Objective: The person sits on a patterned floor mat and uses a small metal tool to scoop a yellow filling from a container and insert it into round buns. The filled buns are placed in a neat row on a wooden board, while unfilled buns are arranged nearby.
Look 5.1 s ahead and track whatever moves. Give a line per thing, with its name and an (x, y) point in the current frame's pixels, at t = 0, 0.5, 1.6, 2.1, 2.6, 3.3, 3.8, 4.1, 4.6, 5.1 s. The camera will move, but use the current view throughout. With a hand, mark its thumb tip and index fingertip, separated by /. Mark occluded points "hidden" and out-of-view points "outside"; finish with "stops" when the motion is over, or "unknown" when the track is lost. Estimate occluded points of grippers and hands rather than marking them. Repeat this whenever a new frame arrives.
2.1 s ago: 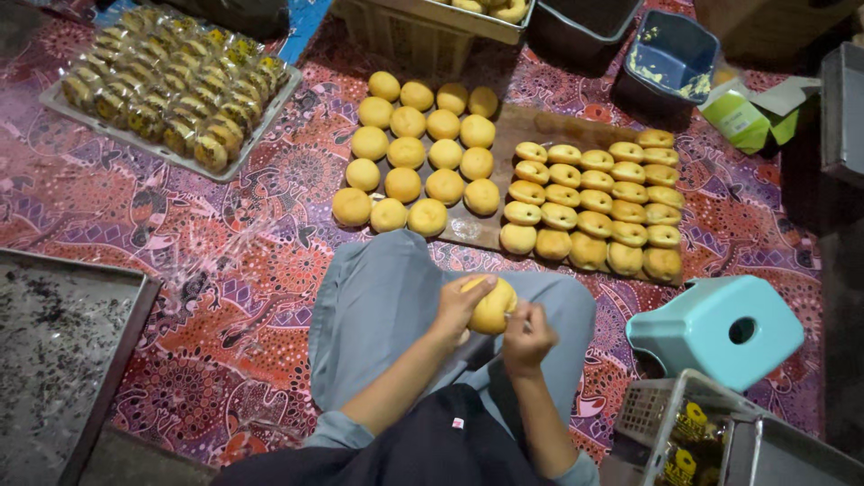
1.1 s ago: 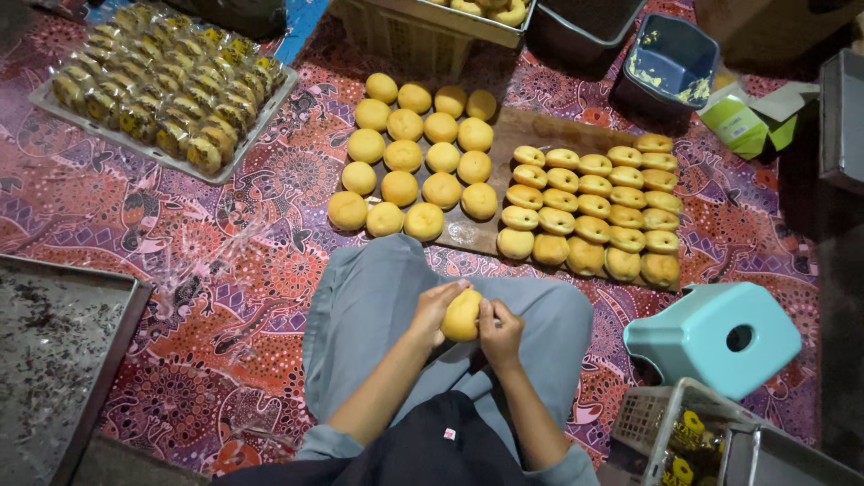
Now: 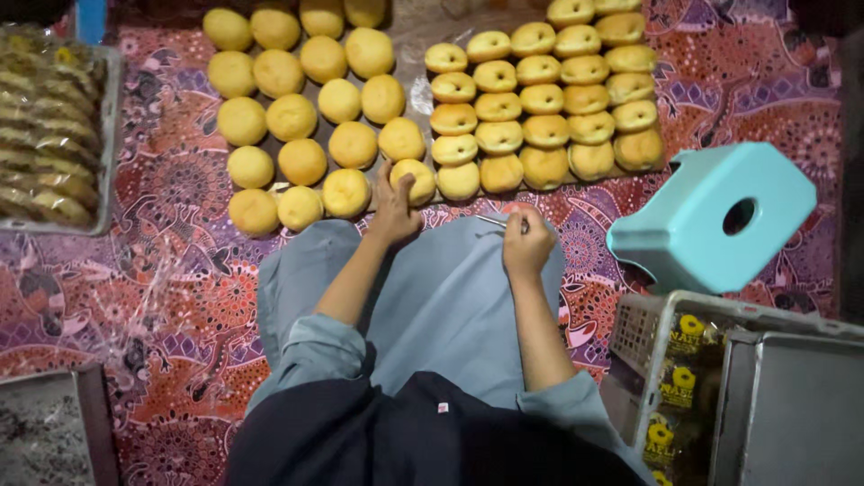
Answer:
small metal tool: (498, 223) (494, 218) (492, 213) (432, 252) (420, 298) (434, 288) (443, 279) (445, 276) (431, 266) (496, 238)
round golden bun: (401, 140) (401, 140) (386, 163) (380, 256) (391, 301) (395, 301) (412, 289) (409, 287) (400, 293) (393, 196)
left hand: (415, 207)/(411, 177) (416, 201)/(416, 171) (360, 168)/(367, 156) (362, 231)/(379, 217) (405, 268)/(407, 259) (403, 262)/(405, 251) (406, 254)/(412, 250) (401, 253)/(409, 250) (404, 255)/(405, 249) (409, 211)/(401, 165)
right hand: (518, 211)/(512, 212) (510, 204)/(509, 209) (504, 199)/(507, 204) (442, 248)/(444, 253) (408, 283)/(416, 289) (430, 270)/(432, 279) (437, 261)/(439, 270) (443, 258)/(441, 270) (422, 255)/(425, 260) (517, 227)/(513, 230)

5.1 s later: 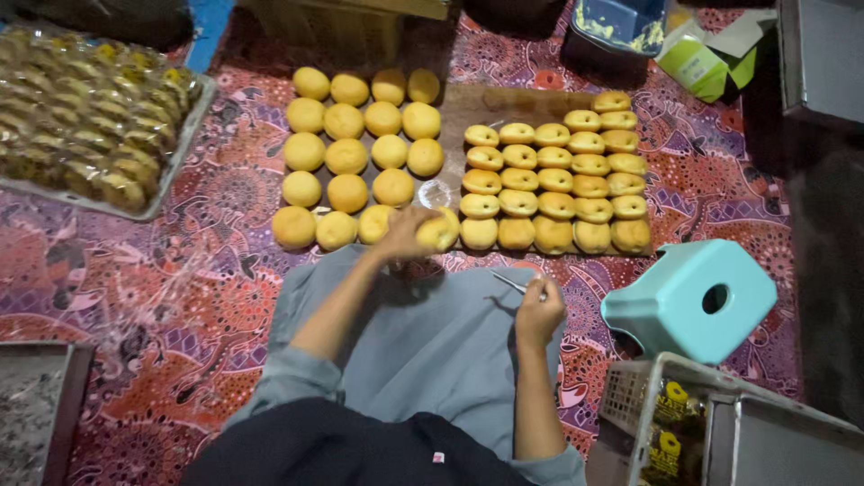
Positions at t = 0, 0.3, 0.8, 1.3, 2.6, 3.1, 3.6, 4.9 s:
small metal tool: (516, 286) (510, 283) (505, 275) (493, 271) (456, 319) (458, 324) (466, 321) (479, 295)
round golden bun: (436, 231) (445, 209) (439, 202) stops
round golden bun: (424, 157) (424, 157) (431, 150) (437, 175) (413, 303) (425, 321) (428, 329) (447, 298)
left hand: (440, 253)/(440, 213) (436, 218)/(450, 201) (434, 171)/(429, 146) (442, 183)/(412, 159) (418, 283)/(419, 274) (431, 294)/(431, 288) (442, 302)/(443, 299) (460, 331)/(445, 277)
right hand: (536, 279)/(531, 282) (530, 275)/(527, 282) (524, 268)/(521, 278) (510, 264)/(508, 271) (472, 313)/(470, 319) (453, 308)/(453, 313) (454, 309)/(452, 322) (475, 280)/(468, 288)

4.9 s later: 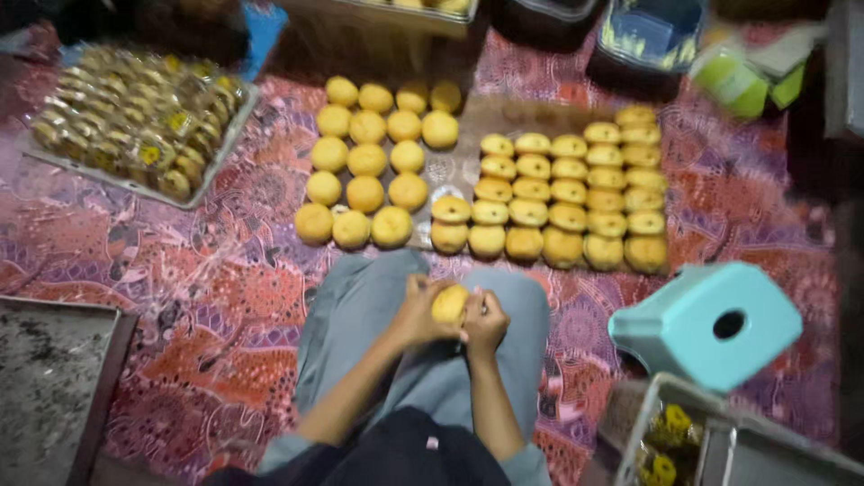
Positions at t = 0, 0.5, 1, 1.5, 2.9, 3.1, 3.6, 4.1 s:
small metal tool: (482, 305) (499, 317) (517, 303) (507, 296) (474, 329) (477, 328) (478, 311) (516, 226)
round golden bun: (450, 305) (438, 196) (452, 189) stops
round golden bun: (440, 130) (440, 130) (435, 121) (445, 183) (424, 332) (432, 331) (439, 313) (471, 204)
left hand: (461, 339)/(450, 286) (434, 206)/(439, 189) (426, 126)/(409, 116) (430, 194)/(427, 177) (449, 305)/(452, 297) (454, 302)/(456, 293) (438, 286)/(449, 280) (470, 232)/(474, 194)
right hand: (478, 290)/(472, 298) (530, 311)/(517, 320) (546, 299)/(533, 307) (532, 289)/(521, 296) (461, 314)/(461, 328) (472, 308)/(473, 320) (469, 289)/(472, 302) (534, 216)/(533, 225)

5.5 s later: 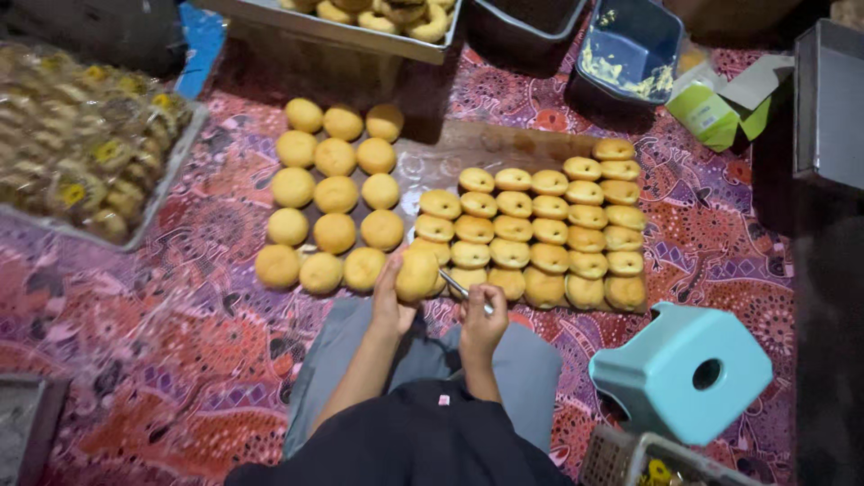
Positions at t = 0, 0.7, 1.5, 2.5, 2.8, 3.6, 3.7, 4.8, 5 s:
small metal tool: (462, 289) (482, 370) (469, 374) (532, 317) (523, 298) (508, 303) (499, 301) (455, 421) (459, 407)
round golden bun: (416, 274) (438, 358) (429, 383) (429, 198) (451, 179) stops
round golden bun: (365, 269) (365, 269) (365, 269) (365, 269) (371, 269) (385, 271) (387, 273) (416, 393) (414, 385)
left hand: (396, 257)/(408, 244) (442, 337)/(451, 322) (440, 346)/(445, 339) (430, 214)/(431, 186) (438, 188)/(456, 170) (388, 263)/(369, 247) (382, 267)/(371, 251) (417, 379)/(422, 345) (414, 371)/(418, 340)
right hand: (475, 290)/(474, 295) (482, 353)/(477, 360) (460, 357)/(459, 365) (557, 308)/(548, 313) (545, 294)/(537, 301) (525, 297)/(520, 306) (507, 305)/(504, 309) (447, 403)/(452, 409) (465, 390)/(465, 399)

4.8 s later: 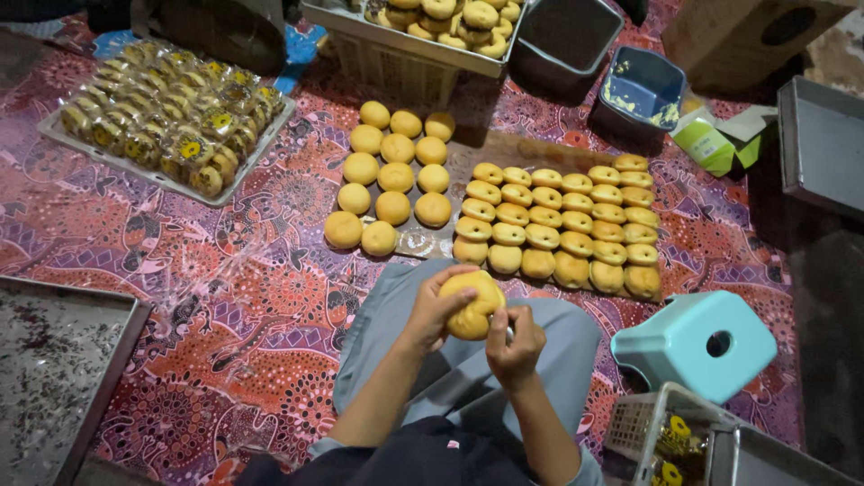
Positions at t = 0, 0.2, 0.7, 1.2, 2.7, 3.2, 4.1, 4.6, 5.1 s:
small metal tool: (505, 325) (506, 317) (515, 314) (508, 319) (482, 303) (515, 272) (504, 282) (498, 278) (492, 297)
round golden bun: (471, 305) (469, 301) (483, 303) (473, 310) (452, 301) (427, 257) (426, 250) stops
round golden bun: (432, 209) (432, 209) (432, 209) (432, 209) (432, 209) (432, 209) (432, 209) (440, 204) (455, 280)
left hand: (473, 291)/(476, 270) (469, 288)/(471, 268) (481, 286)/(482, 273) (474, 288)/(478, 282) (465, 298)/(454, 273) (431, 277)/(429, 245) (435, 235)/(427, 204) (442, 204)/(424, 192) (440, 260)/(450, 251)
right hand: (499, 309)/(502, 317) (513, 302)/(512, 313) (528, 300)/(521, 305) (515, 304)/(506, 309) (476, 285)/(477, 297) (532, 268)/(528, 278) (519, 274)/(517, 285) (509, 277)/(507, 283) (508, 298)/(510, 303)

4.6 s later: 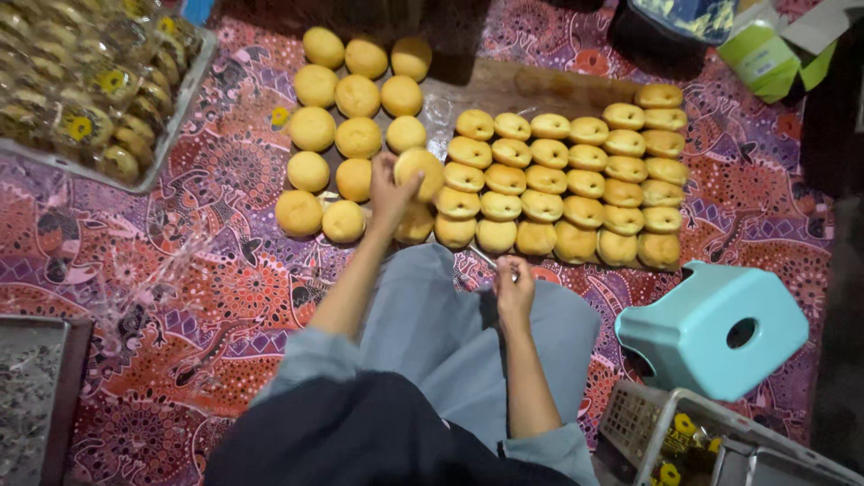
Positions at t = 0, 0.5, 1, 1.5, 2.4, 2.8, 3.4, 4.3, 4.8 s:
small metal tool: (489, 261) (473, 314) (477, 352) (468, 336) (451, 299) (514, 287) (511, 280) (478, 308) (487, 323)
round golden bun: (419, 174) (431, 291) (438, 336) (431, 336) (424, 310) (408, 212) (407, 199) stops
round golden bun: (406, 134) (406, 134) (406, 134) (406, 134) (406, 134) (406, 134) (403, 140) (440, 295) (452, 332)
left hand: (422, 174)/(399, 159) (412, 268)/(426, 250) (446, 308)/(453, 297) (430, 305)/(434, 293) (439, 342)/(426, 278) (401, 218)/(412, 198) (403, 148)/(380, 139) (441, 264)/(444, 244) (466, 290)/(470, 279)
right hand: (501, 260)/(499, 267) (492, 317)/(495, 320) (484, 335)/(479, 339) (472, 319)/(471, 321) (445, 282)/(449, 287) (533, 271)/(528, 276) (530, 272)/(524, 277) (488, 305)/(494, 314) (485, 312)/(485, 320)

